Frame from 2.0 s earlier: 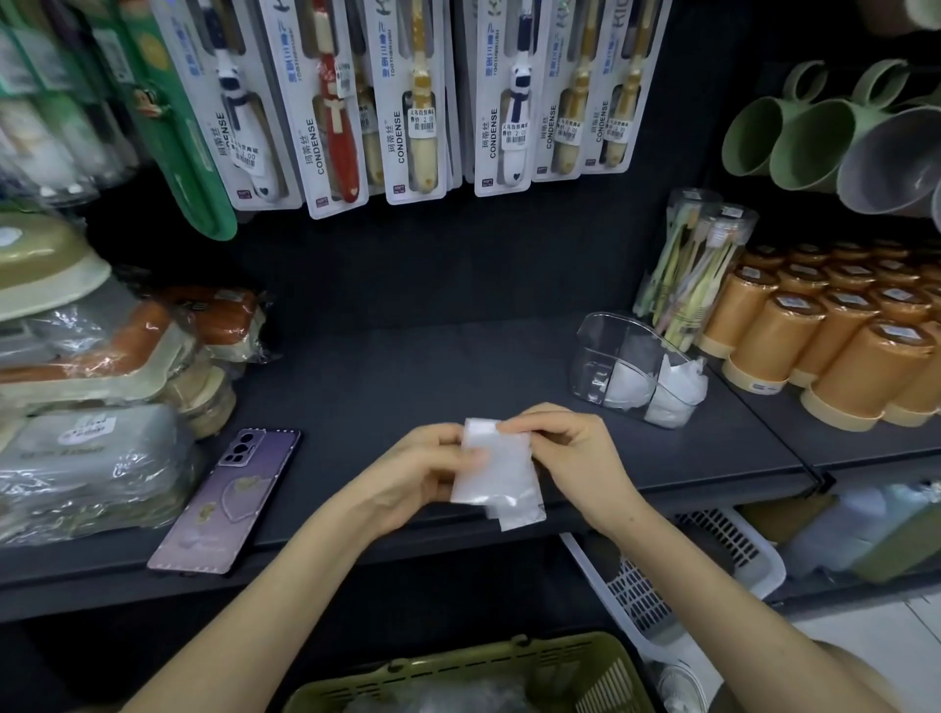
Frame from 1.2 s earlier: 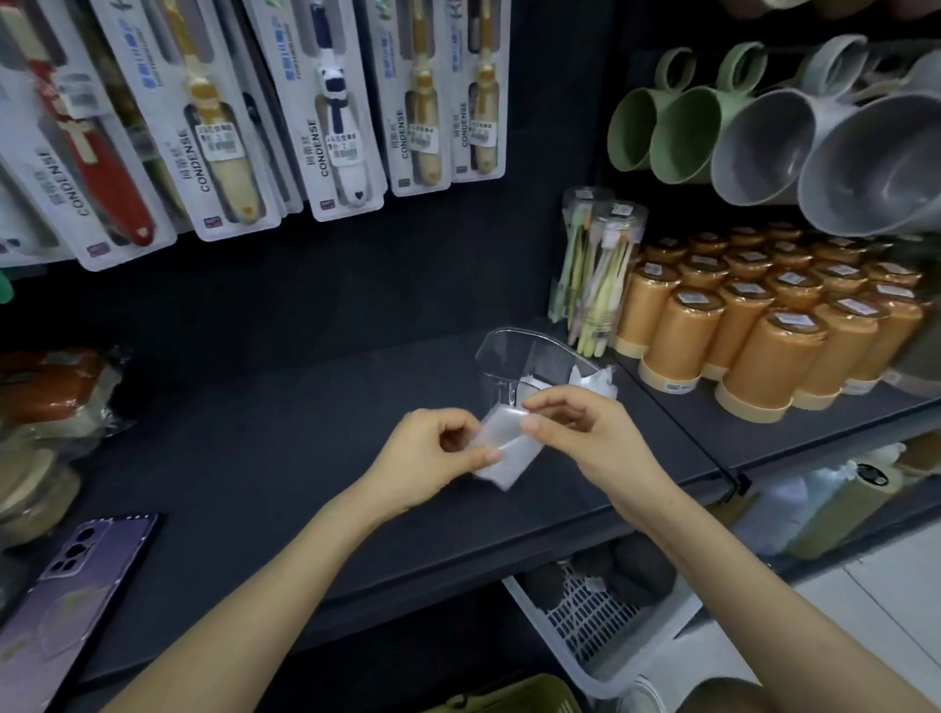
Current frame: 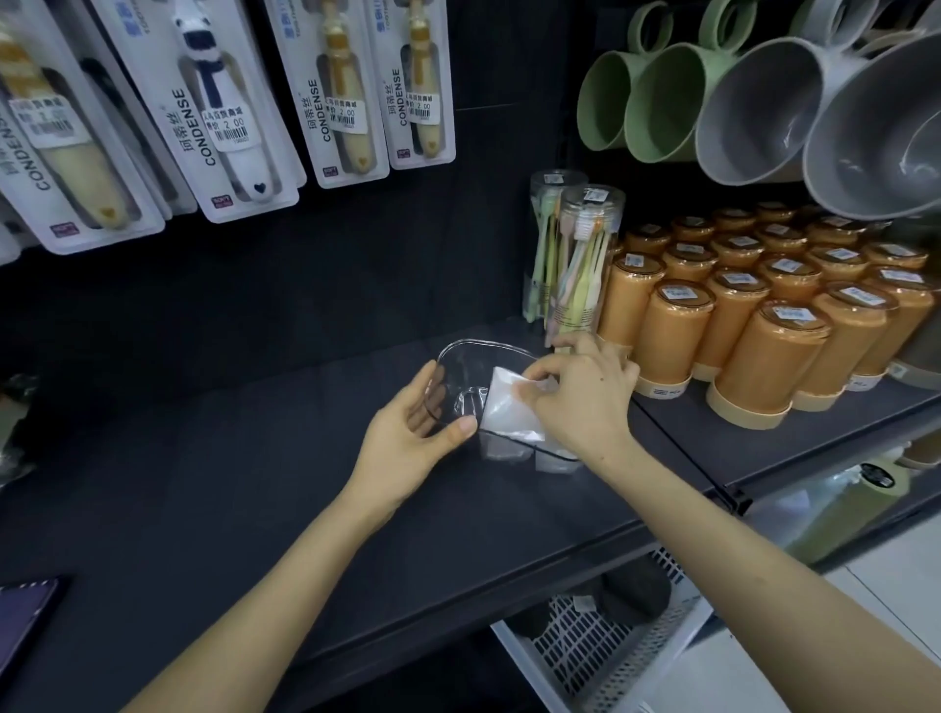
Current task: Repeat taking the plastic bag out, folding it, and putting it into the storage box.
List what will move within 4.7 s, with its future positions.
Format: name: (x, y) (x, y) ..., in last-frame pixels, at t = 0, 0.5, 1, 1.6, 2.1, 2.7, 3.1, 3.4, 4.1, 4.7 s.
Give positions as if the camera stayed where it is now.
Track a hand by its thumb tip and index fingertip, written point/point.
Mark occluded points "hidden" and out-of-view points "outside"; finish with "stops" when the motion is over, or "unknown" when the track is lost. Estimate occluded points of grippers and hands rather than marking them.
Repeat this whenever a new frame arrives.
translucent plastic bag: (515, 407) (508, 433) stops
clear plastic storage box: (503, 400) (495, 422) (490, 421) (500, 414) stops
left hand: (471, 426)/(433, 361) (473, 472)/(423, 396) (472, 474)/(417, 391) (465, 441)/(424, 375) (422, 474)/(374, 406) outside/(173, 682) outside outside outside outside
right hand: (522, 373)/(521, 369) (516, 430)/(521, 400) (500, 447)/(512, 399) (538, 439)/(552, 412) (476, 702)/(484, 680) outside outside outside (247, 653)/(247, 698) outside

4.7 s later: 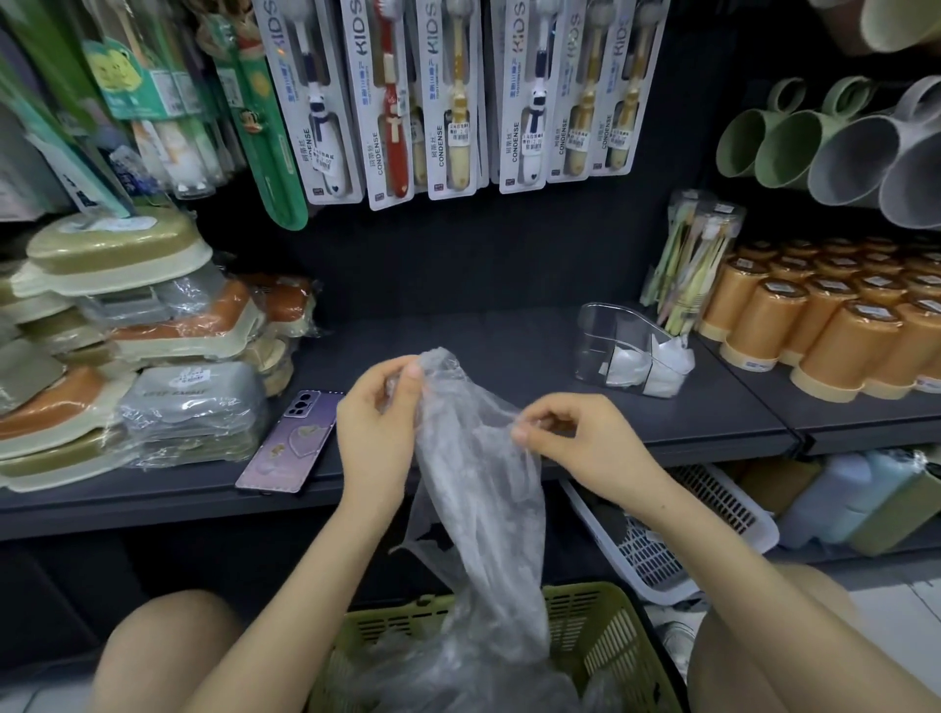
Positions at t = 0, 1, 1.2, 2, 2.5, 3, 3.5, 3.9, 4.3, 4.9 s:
translucent plastic bag: (478, 492) (526, 512) (495, 493) (460, 437) (456, 453) (429, 449) (430, 434) (432, 433) (447, 426) (460, 404)
left hand: (415, 362)/(423, 358) (517, 436)/(504, 419) (469, 415)/(474, 416) (351, 404)/(340, 389) (482, 367)/(465, 385) (425, 353)/(414, 371) (340, 344)/(345, 357) (345, 347)/(345, 347) (369, 338)/(368, 341) (390, 328)/(389, 343)
right hand: (508, 432)/(508, 426) (506, 384)/(543, 391) (543, 346)/(539, 374) (571, 384)/(569, 381) (526, 343)/(515, 335) (495, 420)/(507, 407) (586, 370)/(592, 412) (594, 366)/(600, 388) (602, 346)/(599, 351) (569, 341)/(572, 350)

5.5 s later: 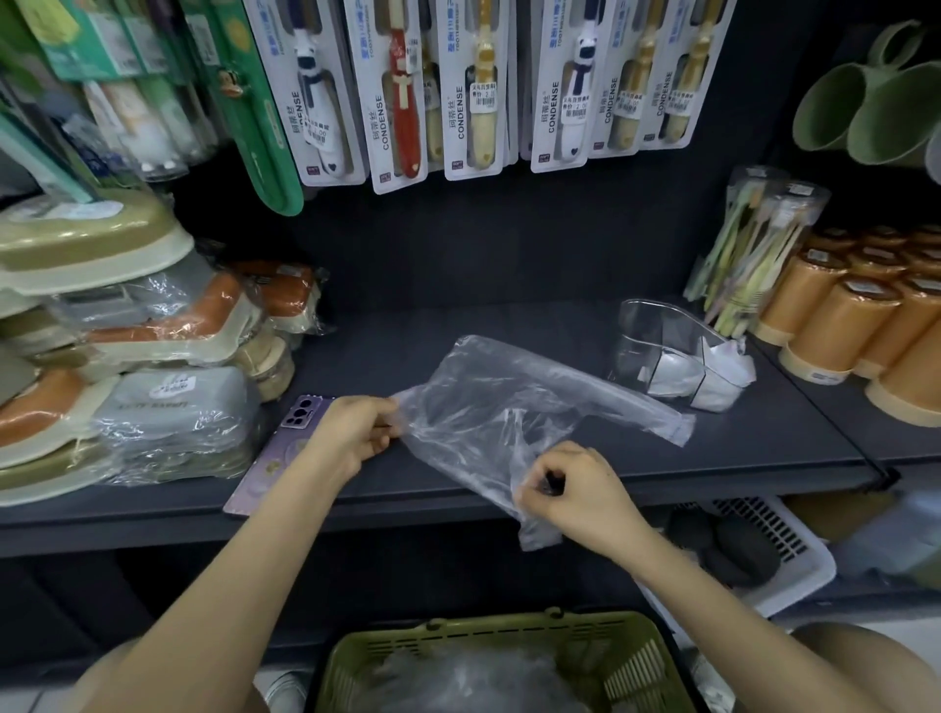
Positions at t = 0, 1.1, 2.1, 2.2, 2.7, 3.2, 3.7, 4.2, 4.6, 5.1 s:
translucent plastic bag: (500, 423) (496, 416) (484, 434) (480, 435) (455, 422) (482, 423) (480, 422) (486, 423) (491, 412) (500, 417)
left hand: (394, 406)/(399, 410) (376, 439)/(379, 419) (390, 463)/(400, 455) (391, 467)/(399, 460) (388, 449)/(388, 447) (424, 468)/(415, 425) (405, 393)/(401, 381) (390, 358)/(376, 353) (420, 332)/(421, 334) (421, 323)/(427, 323)
right hand: (513, 495)/(528, 499) (637, 439)/(629, 405) (431, 387)/(422, 365) (417, 391)/(411, 370) (433, 405)/(431, 373) (599, 431)/(592, 408) (594, 358)/(604, 329) (593, 362)/(601, 360) (613, 365)/(616, 362) (640, 359)/(626, 336)

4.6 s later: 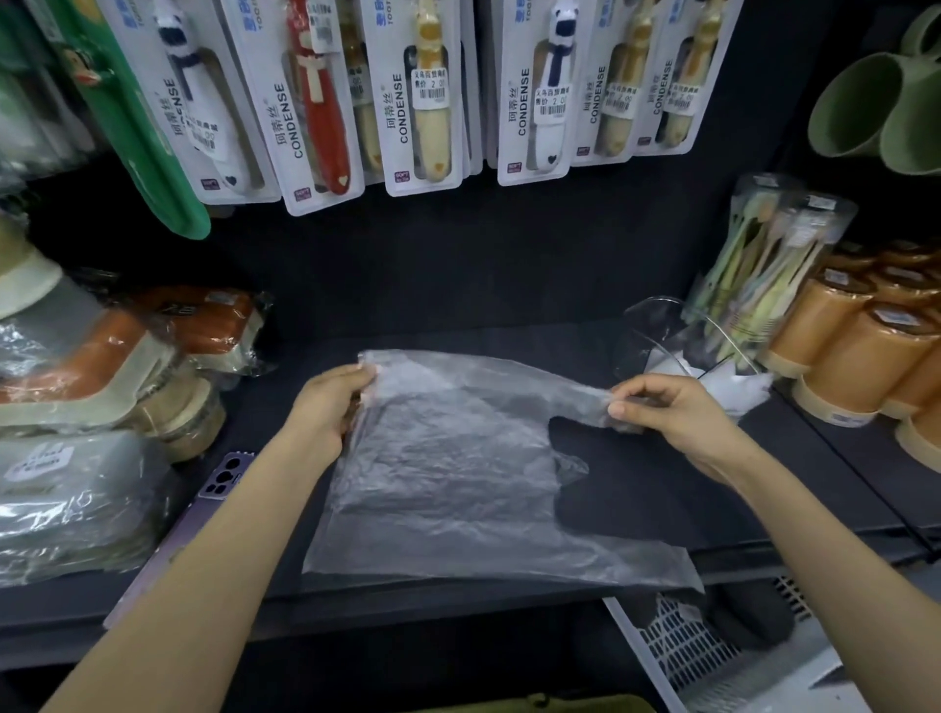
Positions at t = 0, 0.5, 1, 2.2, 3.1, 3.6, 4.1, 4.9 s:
translucent plastic bag: (459, 470) (468, 482) (473, 494) (453, 506) (467, 514) (442, 509) (440, 452) (456, 469)
left hand: (377, 370)/(377, 373) (373, 364)/(381, 363) (396, 373)/(398, 374) (373, 378)/(356, 367) (421, 422)/(422, 393) (410, 520)/(415, 452) (415, 506)/(409, 437) (390, 542)/(396, 508)
right hand: (605, 414)/(608, 411) (637, 411)/(620, 380) (497, 417)/(497, 349) (589, 406)/(592, 401) (576, 432)/(585, 402) (456, 490)/(450, 452) (451, 481)/(438, 443) (539, 523)/(549, 533)

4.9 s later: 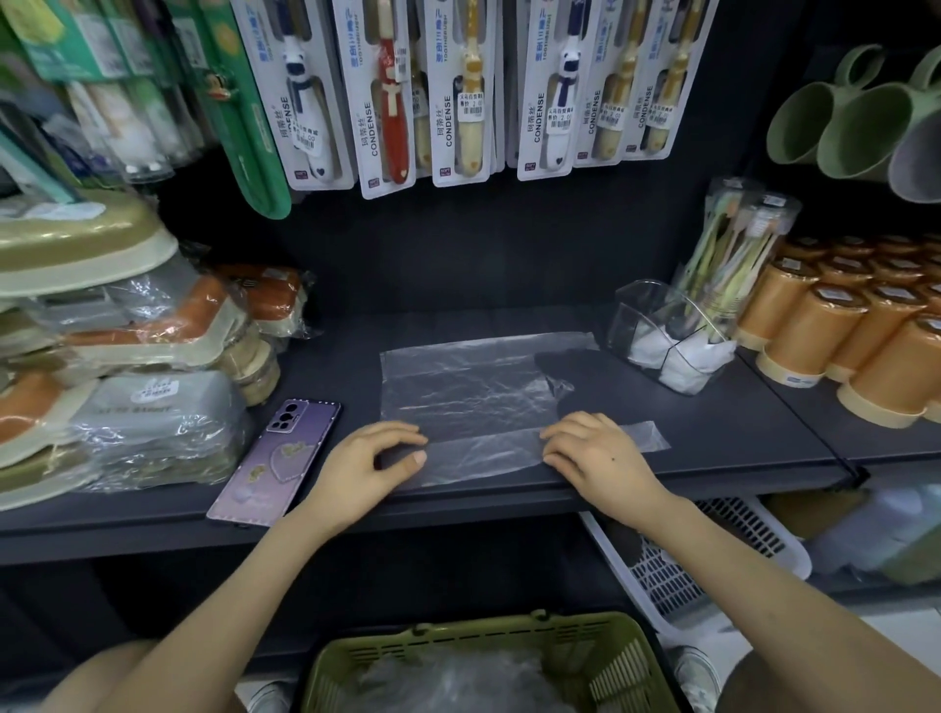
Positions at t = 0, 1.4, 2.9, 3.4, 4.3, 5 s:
translucent plastic bag: (478, 409) (483, 426) (511, 430) (501, 429) (511, 446) (509, 442)
left hand: (430, 457)/(429, 441) (394, 395)/(387, 415) (460, 431)/(436, 384) (461, 432)/(438, 386) (429, 447)/(431, 461) (422, 405)/(409, 395)
right hand: (545, 451)/(552, 463) (530, 400)/(539, 407) (591, 433)/(584, 398) (521, 431)/(520, 395) (552, 449)/(557, 460) (551, 434)/(560, 451)

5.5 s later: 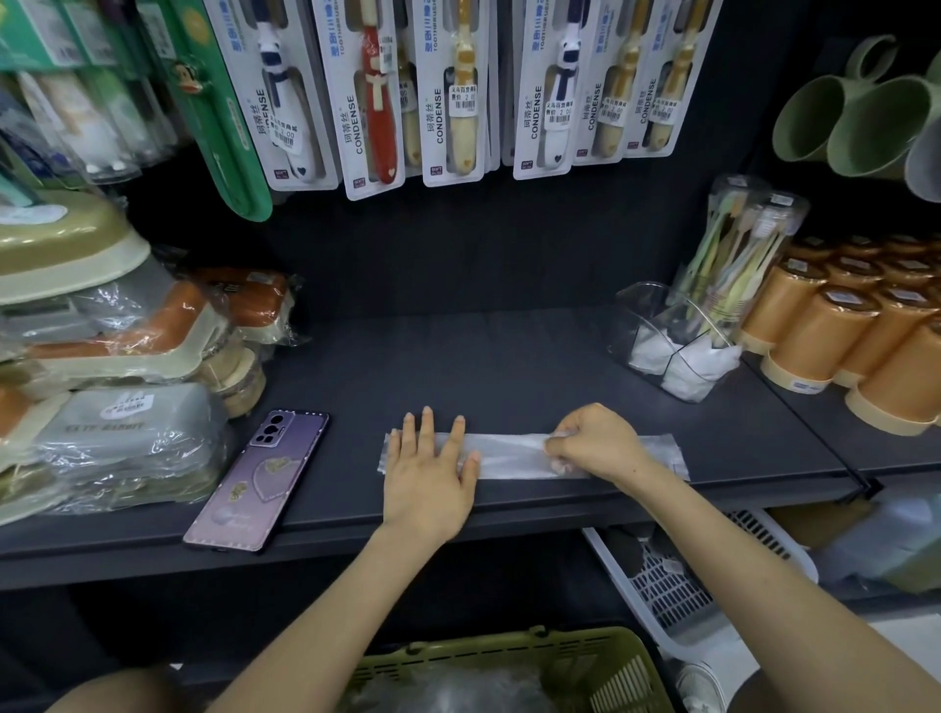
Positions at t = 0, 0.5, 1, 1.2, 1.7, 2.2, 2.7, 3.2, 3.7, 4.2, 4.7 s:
translucent plastic bag: (518, 456) (521, 453) (528, 457) (522, 454) (532, 457) (535, 470) (510, 426) (483, 425) (495, 457) (495, 467) (521, 485)
left hand: (470, 445)/(455, 406) (485, 454)/(458, 407) (483, 451)/(460, 406) (484, 454)/(460, 407) (483, 451)/(454, 398) (595, 530)/(578, 449) (508, 422)/(526, 451) (489, 436)/(510, 428) (481, 423)/(470, 406) (438, 407)/(425, 386) (510, 456)/(512, 427)
right hand: (558, 450)/(560, 469) (491, 467)/(490, 437) (587, 437)/(583, 396) (504, 462)/(501, 422) (625, 451)/(634, 434) (643, 490)/(646, 491) (603, 349)/(580, 359) (515, 428)/(520, 442) (527, 470)/(532, 472) (544, 477)/(549, 476) (540, 478)/(544, 483)

